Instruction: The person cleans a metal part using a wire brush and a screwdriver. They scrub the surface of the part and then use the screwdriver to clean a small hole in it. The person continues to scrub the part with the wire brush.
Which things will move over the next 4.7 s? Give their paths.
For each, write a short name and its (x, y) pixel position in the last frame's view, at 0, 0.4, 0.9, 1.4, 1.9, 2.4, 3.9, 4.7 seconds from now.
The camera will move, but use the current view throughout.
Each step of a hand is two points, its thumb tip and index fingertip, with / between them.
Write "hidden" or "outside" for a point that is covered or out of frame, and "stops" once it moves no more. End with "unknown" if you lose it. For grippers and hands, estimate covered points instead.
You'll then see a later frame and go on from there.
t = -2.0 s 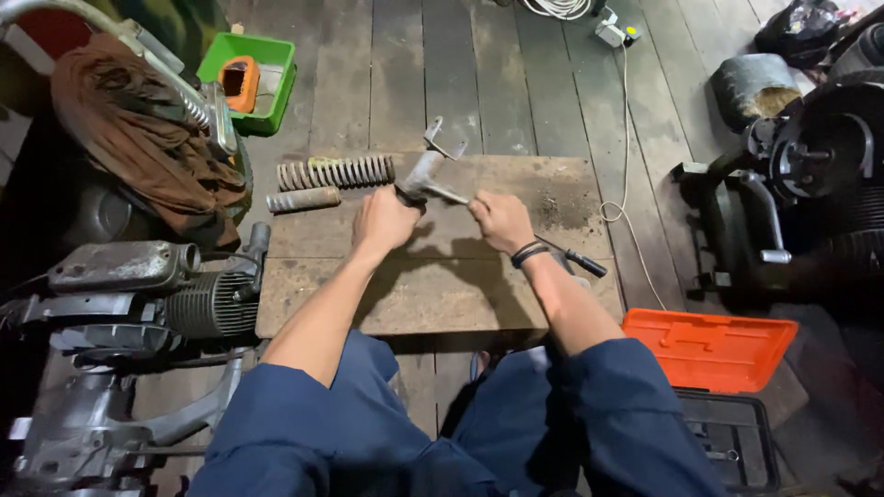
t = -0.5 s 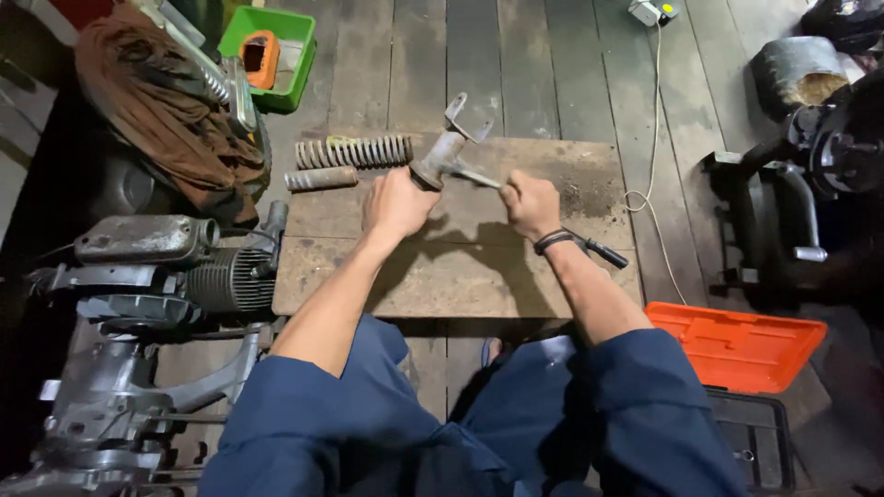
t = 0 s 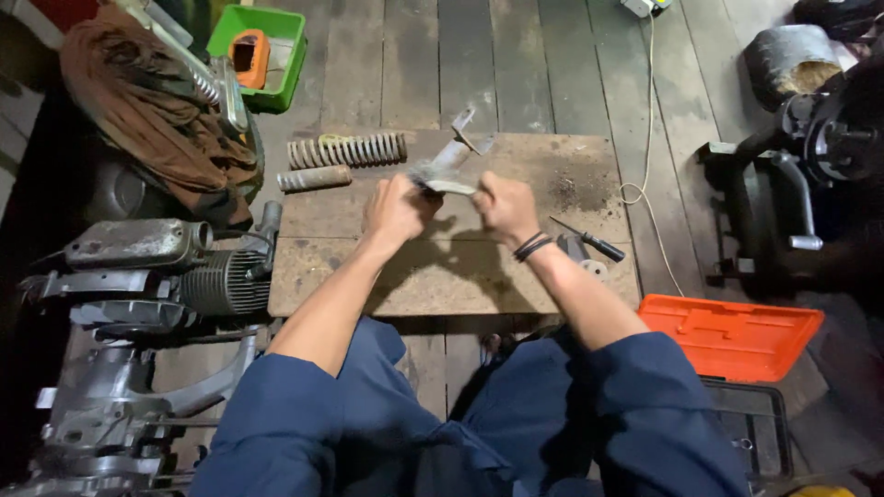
wire brush with white handle: (450, 186) (441, 192) (478, 180) (467, 181) (455, 182) (483, 172) (487, 172) (488, 164)
left hand: (437, 198)/(428, 202) (422, 212)/(419, 223) (428, 209)/(416, 202) (432, 207)/(423, 210) (436, 208)/(430, 207) (434, 207)/(423, 205) (436, 211)/(427, 209) (427, 210)/(419, 209)
right hand: (466, 194)/(482, 197) (462, 197)/(480, 199) (497, 185)/(518, 186) (488, 192)/(504, 195) (476, 189)/(492, 193) (506, 184)/(521, 190) (508, 183)/(523, 192) (509, 176)/(525, 187)

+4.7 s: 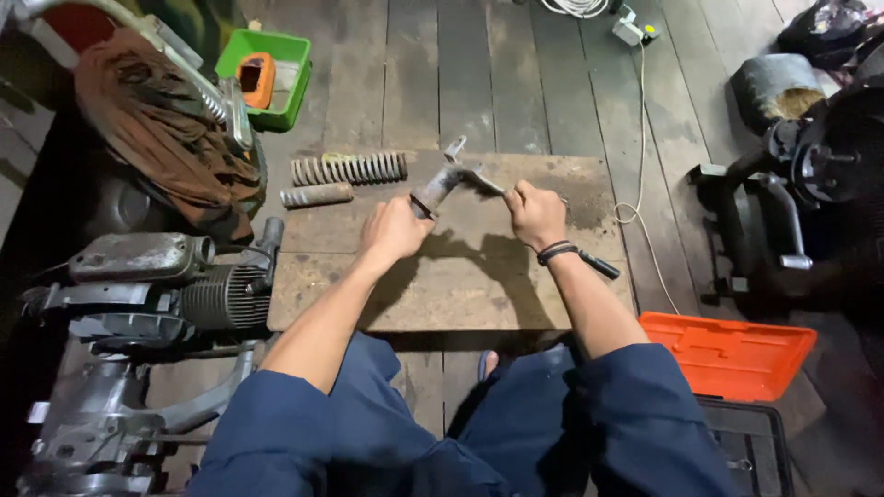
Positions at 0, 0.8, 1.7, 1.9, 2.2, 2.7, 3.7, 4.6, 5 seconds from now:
metal shock absorber body with forked bracket: (437, 189) (434, 184) (439, 177) (435, 190) (431, 191) (420, 182) (421, 177) (393, 191) (399, 190)
wire brush with white handle: (485, 181) (470, 170) (443, 194) (482, 186) (480, 187) (509, 149) (495, 195) (485, 191) (454, 211)
left hand: (426, 224)/(417, 223) (428, 223)/(419, 220) (432, 227)/(423, 220) (430, 228)/(421, 227) (425, 227)/(416, 230) (413, 220)/(392, 199) (433, 210)/(416, 171) (413, 215)/(393, 190) (412, 228)/(397, 212)
right hand: (506, 192)/(521, 203) (493, 188)/(510, 200) (468, 206)/(485, 210) (503, 194)/(518, 202) (505, 195)/(521, 205) (528, 176)/(529, 192) (512, 199)/(515, 197) (505, 198)/(509, 197) (482, 209)/(499, 206)

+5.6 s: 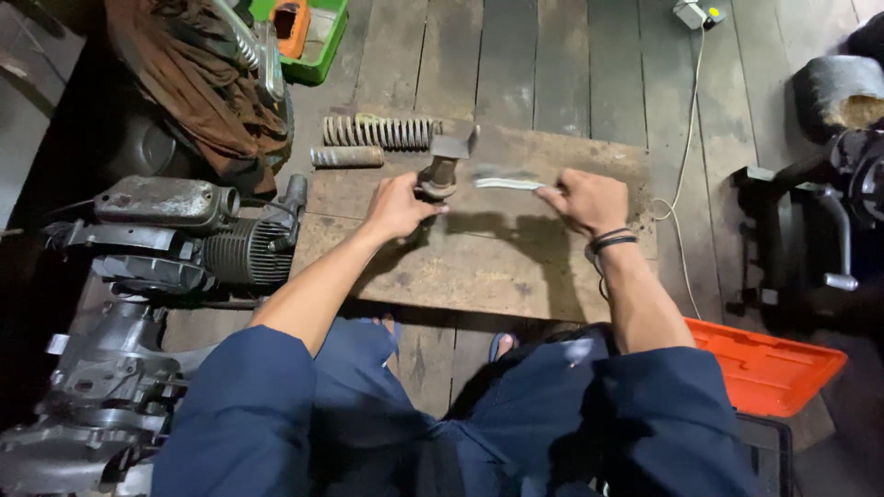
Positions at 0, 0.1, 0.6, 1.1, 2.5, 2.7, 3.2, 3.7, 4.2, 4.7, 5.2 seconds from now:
metal shock absorber body with forked bracket: (442, 171) (438, 173) (449, 171) (459, 171) (433, 172) (437, 174) (432, 172) (438, 164) (449, 172) (455, 172) (452, 191)
wire brush with white handle: (510, 182) (523, 183) (515, 189) (515, 193) (502, 178) (463, 215) (463, 207) (478, 198) (477, 210) (476, 205) (510, 177)
left hand: (443, 211)/(435, 192) (444, 211)/(435, 192) (450, 213)/(441, 195) (450, 210)/(444, 198) (434, 208)/(428, 193) (420, 203)/(429, 200) (425, 213)/(424, 197) (444, 209)/(433, 193) (439, 211)/(440, 190) (440, 211)/(442, 194) (447, 228)/(438, 211)
right hand: (538, 192)/(568, 194) (549, 191)/(575, 189) (539, 198)/(571, 191) (541, 205)/(572, 198) (531, 190)/(556, 191) (490, 215)/(519, 205) (491, 211)/(523, 200) (507, 203)/(535, 201) (506, 206)/(533, 201) (505, 207)/(535, 200) (536, 188)/(561, 188)

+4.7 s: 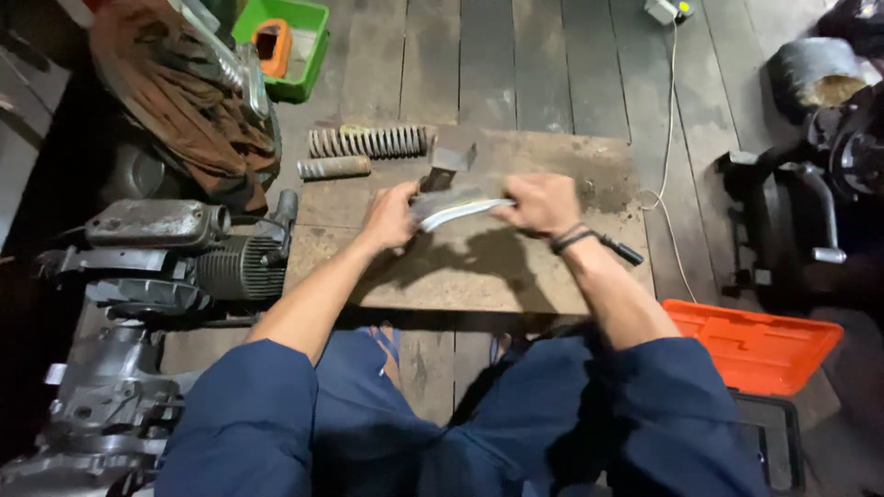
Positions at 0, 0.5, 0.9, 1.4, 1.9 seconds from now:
metal shock absorber body with forked bracket: (439, 178) (437, 196) (421, 169) stops
wire brush with white handle: (461, 208) (493, 179) (497, 179) (451, 192) (463, 189)
left hand: (426, 217)/(427, 200) (435, 233)/(424, 217) (434, 202)/(422, 189) (424, 207)/(420, 199) (424, 205)/(416, 199)
right hand: (489, 208)/(519, 199) (519, 188)/(543, 186) (520, 184)/(533, 183) (479, 195)/(511, 192) (488, 194)/(518, 190)

